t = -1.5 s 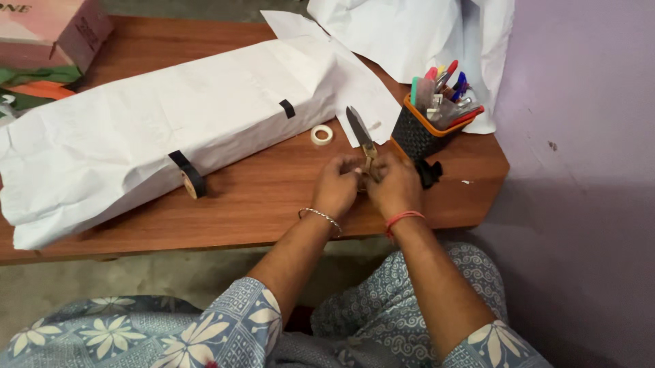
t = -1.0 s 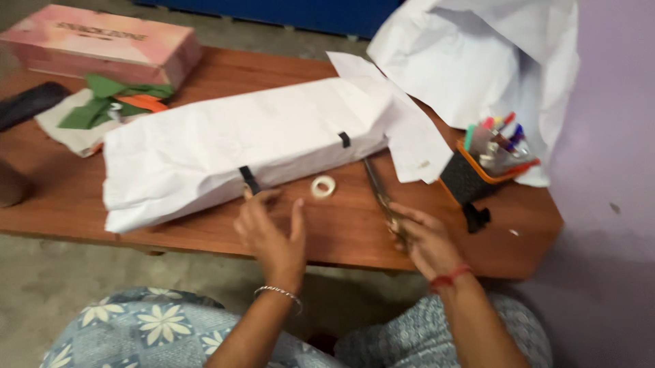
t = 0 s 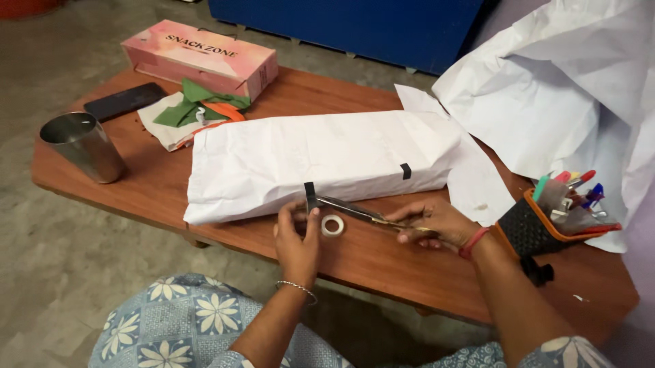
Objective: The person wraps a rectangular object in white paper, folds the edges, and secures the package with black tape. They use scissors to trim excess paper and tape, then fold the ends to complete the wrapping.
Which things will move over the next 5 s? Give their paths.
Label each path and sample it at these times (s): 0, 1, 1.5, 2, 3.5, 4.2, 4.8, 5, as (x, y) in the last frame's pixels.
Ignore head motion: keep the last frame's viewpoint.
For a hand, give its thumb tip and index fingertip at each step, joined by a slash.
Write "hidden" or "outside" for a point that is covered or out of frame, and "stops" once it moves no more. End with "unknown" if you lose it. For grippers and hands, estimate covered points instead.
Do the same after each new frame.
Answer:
brass-handled scissors: (379, 220) (368, 203) (367, 204) (367, 202) (367, 197) (368, 197) (378, 206) (396, 214)
black tape roll: (311, 209) (313, 214) (313, 219) (328, 217) stops
left hand: (318, 211)/(303, 202) (317, 215)/(310, 208) (313, 214)/(307, 207) (297, 203)/(292, 186) (295, 190)/(302, 180) (302, 187)/(302, 186) stops
right hand: (401, 240)/(389, 222) (395, 221)/(381, 203) (393, 223)/(379, 206) (392, 225)/(376, 204) (390, 219)/(375, 196) (393, 220)/(378, 198) (400, 232)/(384, 208) (421, 242)/(410, 219)

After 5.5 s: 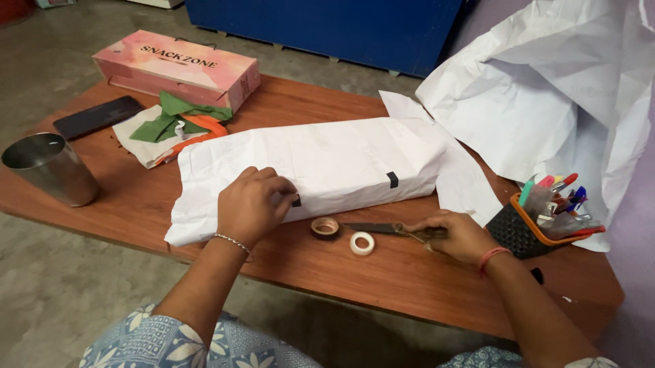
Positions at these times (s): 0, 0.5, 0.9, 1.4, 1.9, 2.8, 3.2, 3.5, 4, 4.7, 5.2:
package wrapped in white paper: (307, 169) (309, 166) (311, 164) (306, 171) (307, 171) (298, 174) (310, 164) (314, 154) (313, 155) (299, 148) (324, 111)
left hand: (292, 194)/(287, 194) (293, 196)/(288, 193) (293, 196)/(290, 192) (294, 211)/(286, 188) (291, 207)/(290, 197) (273, 227)/(243, 177) (257, 201)/(256, 180) (262, 181)/(238, 145) (314, 185)/(280, 198) (330, 160)/(285, 183) (327, 103)/(276, 99)
right hand: (429, 246)/(411, 228) (304, 205)/(306, 183) (309, 203)/(307, 188) (298, 201)/(309, 182) (307, 199)/(309, 190) (401, 196)/(399, 149) (393, 193)/(398, 156) (388, 195)/(398, 159) (339, 145)/(355, 116) (334, 141)/(343, 118) (356, 110)/(363, 98)

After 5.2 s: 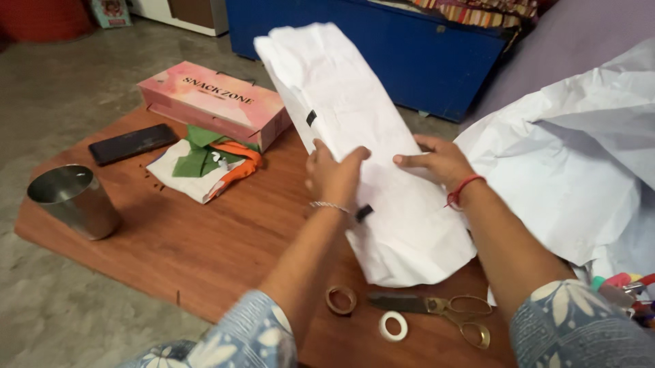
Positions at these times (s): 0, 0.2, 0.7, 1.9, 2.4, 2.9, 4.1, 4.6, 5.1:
package wrapped in white paper: (363, 158) (371, 179) (366, 193) (364, 186) stops
brass-handled scissors: (435, 306) (435, 306) (435, 306) (435, 306) (440, 302) (442, 327) outside (432, 340) (430, 328)
black tape roll: (341, 300) (341, 300) (341, 300) (341, 300) (341, 300) (319, 291) stops
left hand: (369, 153)/(313, 141) (354, 159)/(344, 154) (346, 205)/(318, 173) (364, 275)/(362, 259) (400, 302)/(396, 272) (366, 299)/(371, 285) (400, 246)/(391, 254) (394, 248)/(387, 256) (396, 250)/(387, 257)
right hand: (398, 160)/(404, 146) (393, 171)/(411, 160) (407, 201)/(410, 191) (400, 267)/(415, 251) (459, 304)/(444, 287) (454, 354)/(440, 315) (442, 346)/(419, 352) (432, 313)/(415, 329) (426, 299)/(414, 315)

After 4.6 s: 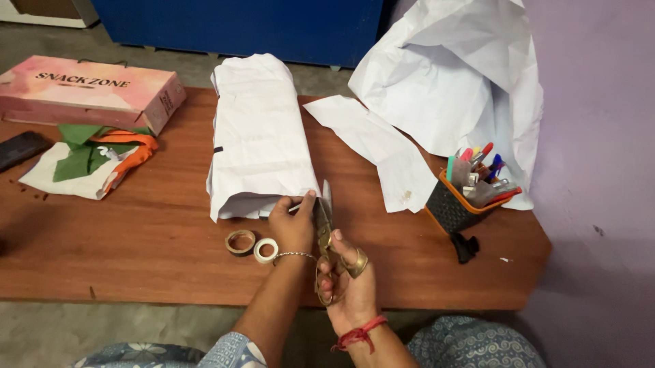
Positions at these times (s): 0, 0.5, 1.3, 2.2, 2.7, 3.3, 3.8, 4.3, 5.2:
brass-handled scissors: (325, 243) (320, 234) (319, 231) (327, 252) (355, 259) (350, 239) (355, 243) (360, 246) (352, 237)
left hand: (311, 192)/(308, 203) (312, 194)/(308, 204) (308, 195)/(305, 206) (304, 203)/(299, 197) (305, 198)/(297, 204) (289, 198)/(287, 207) (282, 196)/(283, 203) (297, 199)/(298, 205) (285, 198)/(285, 205)
right hand: (339, 232)/(330, 249) (331, 221)/(326, 238) (330, 218)/(323, 238) (330, 254)/(317, 271) (360, 254)/(342, 270) (348, 229)/(335, 250) (339, 246)/(337, 267) (347, 277)/(350, 243) (336, 266)/(341, 233)

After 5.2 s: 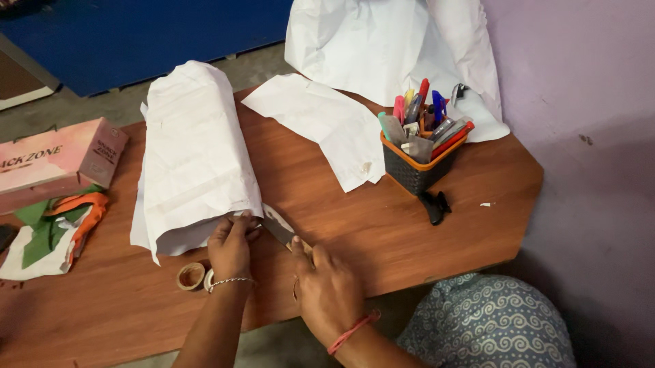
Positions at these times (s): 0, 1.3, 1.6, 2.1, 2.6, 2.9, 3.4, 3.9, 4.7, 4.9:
brass-handled scissors: (299, 245) (300, 237) (301, 233) (301, 233) (298, 234) (302, 228) (307, 226) (308, 221) (317, 219) (314, 214)
left hand: (245, 213)/(248, 220) (256, 208)/(250, 207) (262, 208)/(255, 206) (264, 216)/(263, 215) (253, 218)/(252, 217) (250, 221)/(250, 219) (256, 202)/(248, 202) (253, 204)/(249, 206) (230, 204)/(239, 212) (234, 207)/(242, 216)
right hand: (301, 275)/(298, 239) (299, 267)/(301, 233) (301, 265)/(301, 230) (300, 262)/(300, 227) (302, 264)/(298, 232) (308, 259)/(304, 233) (315, 254)/(307, 230) (319, 245)/(308, 225) (325, 215)/(324, 226) (323, 209)/(328, 219)

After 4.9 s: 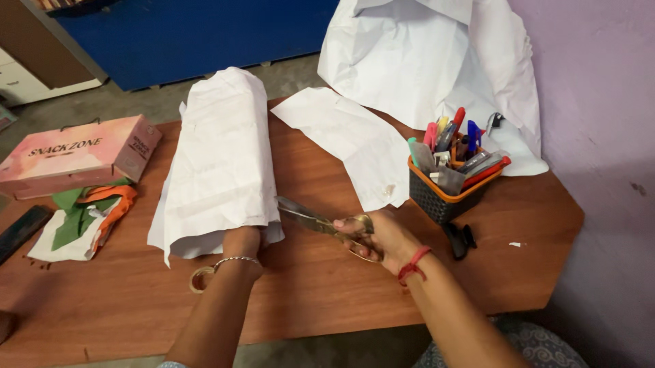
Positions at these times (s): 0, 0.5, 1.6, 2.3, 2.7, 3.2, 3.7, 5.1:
package wrapped in white paper: (220, 164) (223, 172) (225, 165) (222, 164) (227, 160) (227, 158) (239, 162) (224, 171)
brass-handled scissors: (330, 227) (333, 215) (338, 211) (332, 204) (346, 207) (346, 205) (352, 217) (350, 222)
left hand: (253, 211)/(260, 221) (256, 193)/(262, 202) (269, 187)/(272, 195) (269, 199)/(269, 207) (277, 196)/(277, 203) (290, 201)/(287, 207) (300, 206)/(298, 208) (235, 239)/(179, 206)
right hand: (339, 222)/(344, 232) (348, 221)/(343, 217) (355, 217)/(350, 213) (351, 218)/(342, 205) (361, 213)/(354, 207) (365, 213)/(357, 204) (370, 232)/(360, 217) (263, 233)/(256, 194)

